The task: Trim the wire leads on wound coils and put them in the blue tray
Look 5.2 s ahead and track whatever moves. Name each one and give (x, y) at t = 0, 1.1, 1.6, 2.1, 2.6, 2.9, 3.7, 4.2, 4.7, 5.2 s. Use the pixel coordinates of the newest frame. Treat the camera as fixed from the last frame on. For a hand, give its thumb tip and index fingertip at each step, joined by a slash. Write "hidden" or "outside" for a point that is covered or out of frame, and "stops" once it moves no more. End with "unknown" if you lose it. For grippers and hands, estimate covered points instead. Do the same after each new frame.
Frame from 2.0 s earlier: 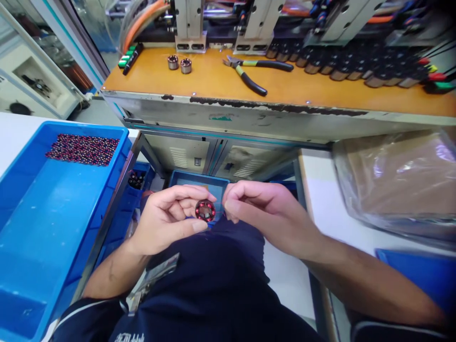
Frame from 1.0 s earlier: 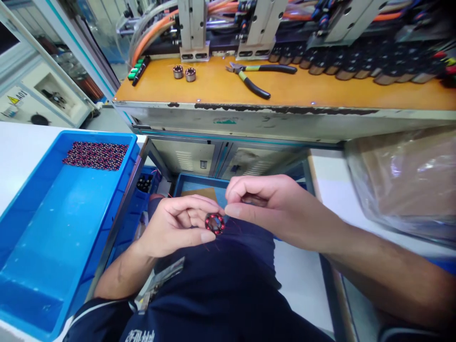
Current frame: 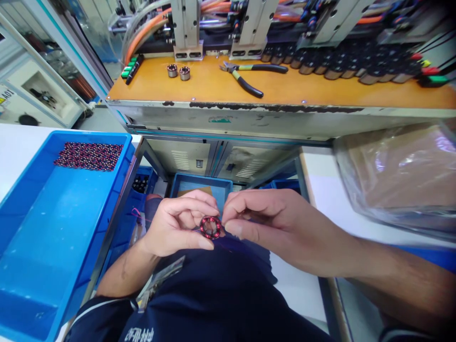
red-wire wound coil: (211, 227) (209, 234) (212, 219) (215, 209) (224, 222) (225, 206) (231, 209) (233, 223) (225, 201) (235, 217)
left hand: (216, 258)/(219, 216) (214, 263)/(219, 226) (220, 251)/(216, 201) (214, 235)/(213, 207) (210, 209)/(230, 221) (225, 218)/(229, 198) (229, 224)/(229, 208) (214, 213)/(229, 210) (223, 233)/(197, 218) (232, 213)/(235, 217)
right hand: (222, 224)/(231, 237) (225, 237)/(225, 239) (227, 220)/(225, 225) (231, 209)/(228, 213) (239, 228)/(235, 232) (239, 210)/(239, 214) (249, 215)/(248, 217) (250, 221)/(248, 225) (249, 201)/(245, 205) (252, 214)/(251, 218)

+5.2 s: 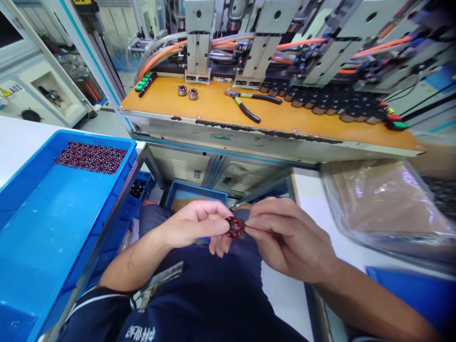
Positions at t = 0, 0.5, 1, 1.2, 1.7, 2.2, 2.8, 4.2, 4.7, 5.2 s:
red-wire wound coil: (234, 227) (223, 214) (231, 227) (230, 229) (221, 214) (217, 208) (224, 205) (210, 215) (200, 210) (190, 200)
left hand: (231, 223)/(233, 227) (223, 245)/(195, 216) (223, 215)/(234, 219) (224, 217)/(231, 236) (223, 227)/(203, 218) (220, 230)/(212, 210) (228, 228)/(224, 192) (212, 224)/(224, 212) (200, 223)/(203, 206) (190, 211)/(196, 202)
right hand: (250, 225)/(248, 228) (244, 213)/(241, 218) (246, 222)/(245, 229) (246, 226)/(243, 231) (242, 212)/(239, 219) (222, 222)/(221, 217) (230, 210)/(230, 210) (230, 212)/(229, 211) (215, 208)/(219, 213) (234, 96)/(244, 86)

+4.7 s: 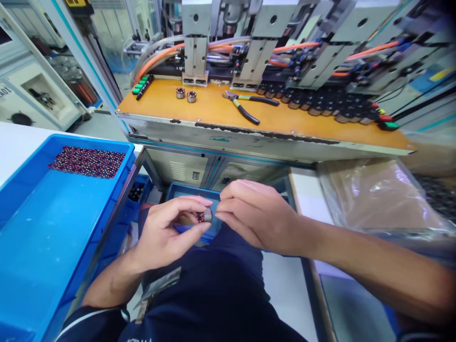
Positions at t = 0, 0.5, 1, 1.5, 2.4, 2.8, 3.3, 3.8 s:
red-wire wound coil: (204, 216) (194, 206) (182, 198) (190, 196) (191, 201) (188, 203) (192, 207) (192, 211)
cutters with black and green handles: (245, 104) (245, 104) (254, 128) (240, 247) (225, 240) (230, 237) (228, 241) (227, 240)
left hand: (204, 228)/(208, 212) (194, 217)/(201, 208) (184, 210)/(187, 201) (193, 208)/(195, 199) (195, 212)/(197, 204) (191, 216)/(189, 208) (193, 221)/(178, 199) (192, 226)/(178, 198)
right hand: (221, 213)/(224, 218) (233, 98)/(242, 88) (256, 144)/(254, 127) (241, 273)/(231, 230) (229, 261)/(215, 221) (233, 261)/(217, 221) (240, 270)/(221, 224) (236, 270)/(218, 226)

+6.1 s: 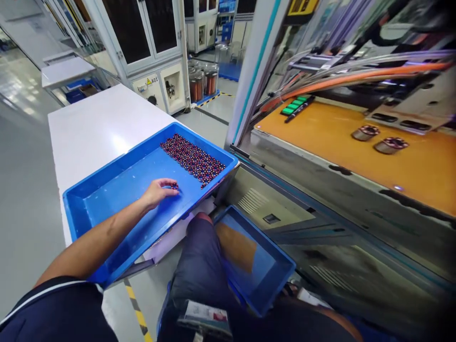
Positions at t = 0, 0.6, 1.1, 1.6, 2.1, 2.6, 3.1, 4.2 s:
red-wire wound coil: (175, 186) (200, 184) hidden hidden hidden hidden hidden hidden
copper-wire wound coil: (366, 133) (366, 133) (366, 133) (366, 133) (357, 98) outside outside outside
left hand: (185, 193)/(180, 185) (200, 193)/(203, 180) (219, 161)/(216, 141) (364, 123)/(366, 96) (388, 108)/(363, 71) unknown

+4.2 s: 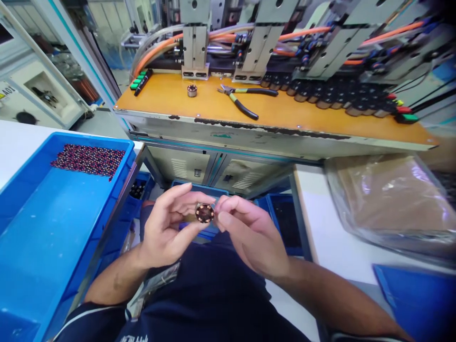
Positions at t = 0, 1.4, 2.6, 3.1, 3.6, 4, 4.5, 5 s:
copper-wire wound coil: (204, 213) (222, 244) (205, 236) (203, 234) (163, 200) (208, 206) (178, 203) (188, 219)
left hand: (205, 227)/(193, 186) (220, 263)/(228, 233) (208, 264)/(207, 224) (208, 265)/(207, 226) (171, 217)/(173, 194) (206, 217)/(204, 197) (196, 222)/(191, 196) (195, 247)/(196, 215)
right hand: (219, 216)/(222, 223) (213, 230)/(221, 233) (215, 231)/(223, 244) (210, 231)/(216, 242) (215, 226)/(214, 235) (200, 212)/(199, 216) (210, 207)/(206, 206) (215, 208)/(209, 194)

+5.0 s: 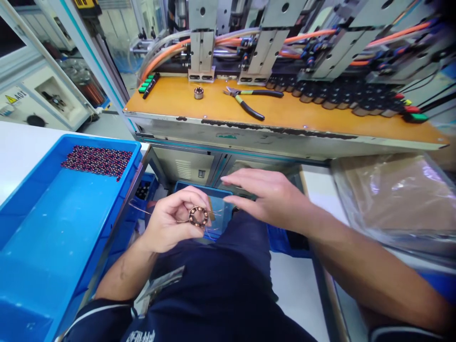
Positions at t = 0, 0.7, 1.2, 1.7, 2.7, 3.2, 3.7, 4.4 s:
copper-wire wound coil: (198, 217) (211, 234) (212, 229) (213, 224) (215, 219) (221, 215) (225, 223) (221, 241)
left hand: (207, 242)/(207, 212) (206, 246)/(224, 224) (210, 246)/(223, 221) (217, 252)/(215, 205) (206, 220)/(219, 211) (210, 245)/(192, 227) (220, 235)/(222, 214) (213, 236)/(226, 233)
right hand: (224, 206)/(218, 193) (223, 239)/(223, 237) (235, 241)/(228, 244) (227, 224)/(226, 230) (225, 219)/(225, 223) (234, 209)/(235, 215) (238, 223)/(237, 230) (232, 231)/(230, 239)

